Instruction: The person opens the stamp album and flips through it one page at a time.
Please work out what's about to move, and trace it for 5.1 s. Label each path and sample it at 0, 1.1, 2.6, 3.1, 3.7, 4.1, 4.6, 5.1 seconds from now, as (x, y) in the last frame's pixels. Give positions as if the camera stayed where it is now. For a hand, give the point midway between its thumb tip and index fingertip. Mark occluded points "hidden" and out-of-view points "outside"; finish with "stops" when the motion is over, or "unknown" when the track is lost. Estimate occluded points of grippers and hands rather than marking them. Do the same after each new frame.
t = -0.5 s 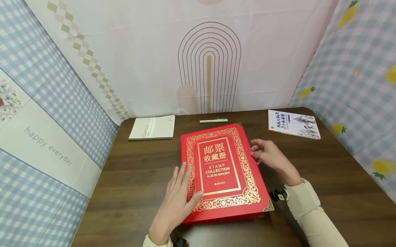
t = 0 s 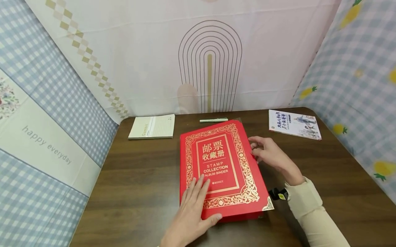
red stamp album cover: (220, 167) (214, 163) (181, 161) (167, 164) (150, 166) (146, 166) (137, 169) (131, 173)
left hand: (217, 196) (213, 199) (184, 196) unknown
right hand: (250, 145) (241, 134) (231, 139) (231, 144) (232, 145) (232, 148) stops

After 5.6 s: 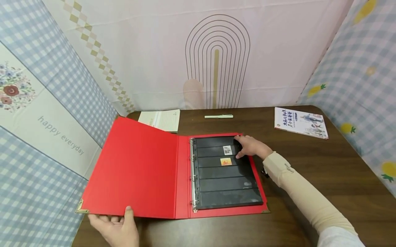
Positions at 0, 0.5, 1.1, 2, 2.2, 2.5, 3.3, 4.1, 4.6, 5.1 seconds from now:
red stamp album cover: (134, 169) (136, 172) (138, 174) (140, 177) stops
left hand: (113, 205) (117, 207) (136, 198) (151, 183) (158, 180) (166, 180) (173, 182) (174, 180) stops
right hand: (236, 147) (236, 147) (236, 147) (236, 147) (236, 147) (236, 148) (236, 148) (240, 147) (246, 145) (247, 151)

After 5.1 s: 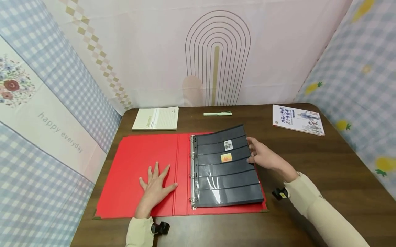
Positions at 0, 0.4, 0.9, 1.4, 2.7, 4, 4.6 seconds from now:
black album page with white and orange stamps: (225, 167) (225, 165) (224, 162) (222, 160) (206, 159) (194, 159) (177, 160)
right hand: (247, 148) (247, 153) (243, 149) (237, 145) (214, 137) (191, 139) (181, 144)

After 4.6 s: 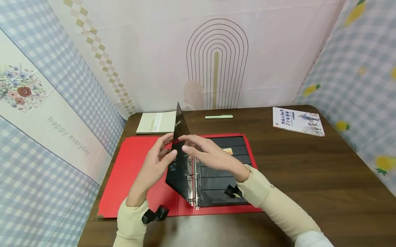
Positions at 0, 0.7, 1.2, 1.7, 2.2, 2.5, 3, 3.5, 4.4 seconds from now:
black album page with white and orange stamps: (179, 159) (171, 161) (164, 165) (163, 169) (164, 171) stops
left hand: (176, 142) (157, 147) (141, 158) (137, 166) (140, 172) (143, 174) (145, 173) (155, 165) (178, 176)
right hand: (182, 144) (207, 147) (224, 144) (234, 144) (236, 144) (235, 145) (237, 147) stops

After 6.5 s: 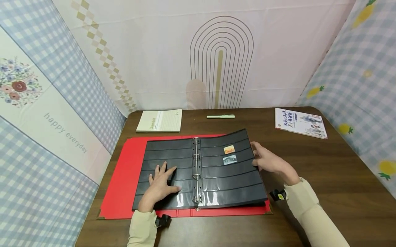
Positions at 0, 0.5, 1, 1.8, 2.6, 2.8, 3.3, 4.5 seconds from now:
black album page with orange and light blue stamps: (230, 169) (230, 165) (228, 161) (224, 157) (214, 158) (211, 158) (205, 158) (193, 158)
right hand: (252, 151) (252, 145) (247, 137) (233, 128) (214, 123) (210, 122) (202, 123) (188, 129)

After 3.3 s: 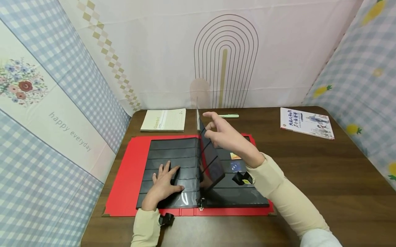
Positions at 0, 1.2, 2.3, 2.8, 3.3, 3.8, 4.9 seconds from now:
black album page with orange and light blue stamps: (208, 157) (195, 157) (181, 160) (174, 161) (167, 165) (167, 170) (170, 172)
left hand: (183, 177) (193, 132) (170, 138) (158, 141) (147, 151) (145, 159) (151, 171)
right hand: (205, 122) (191, 128) (219, 132) (231, 132) (233, 137) (237, 143) (240, 151)

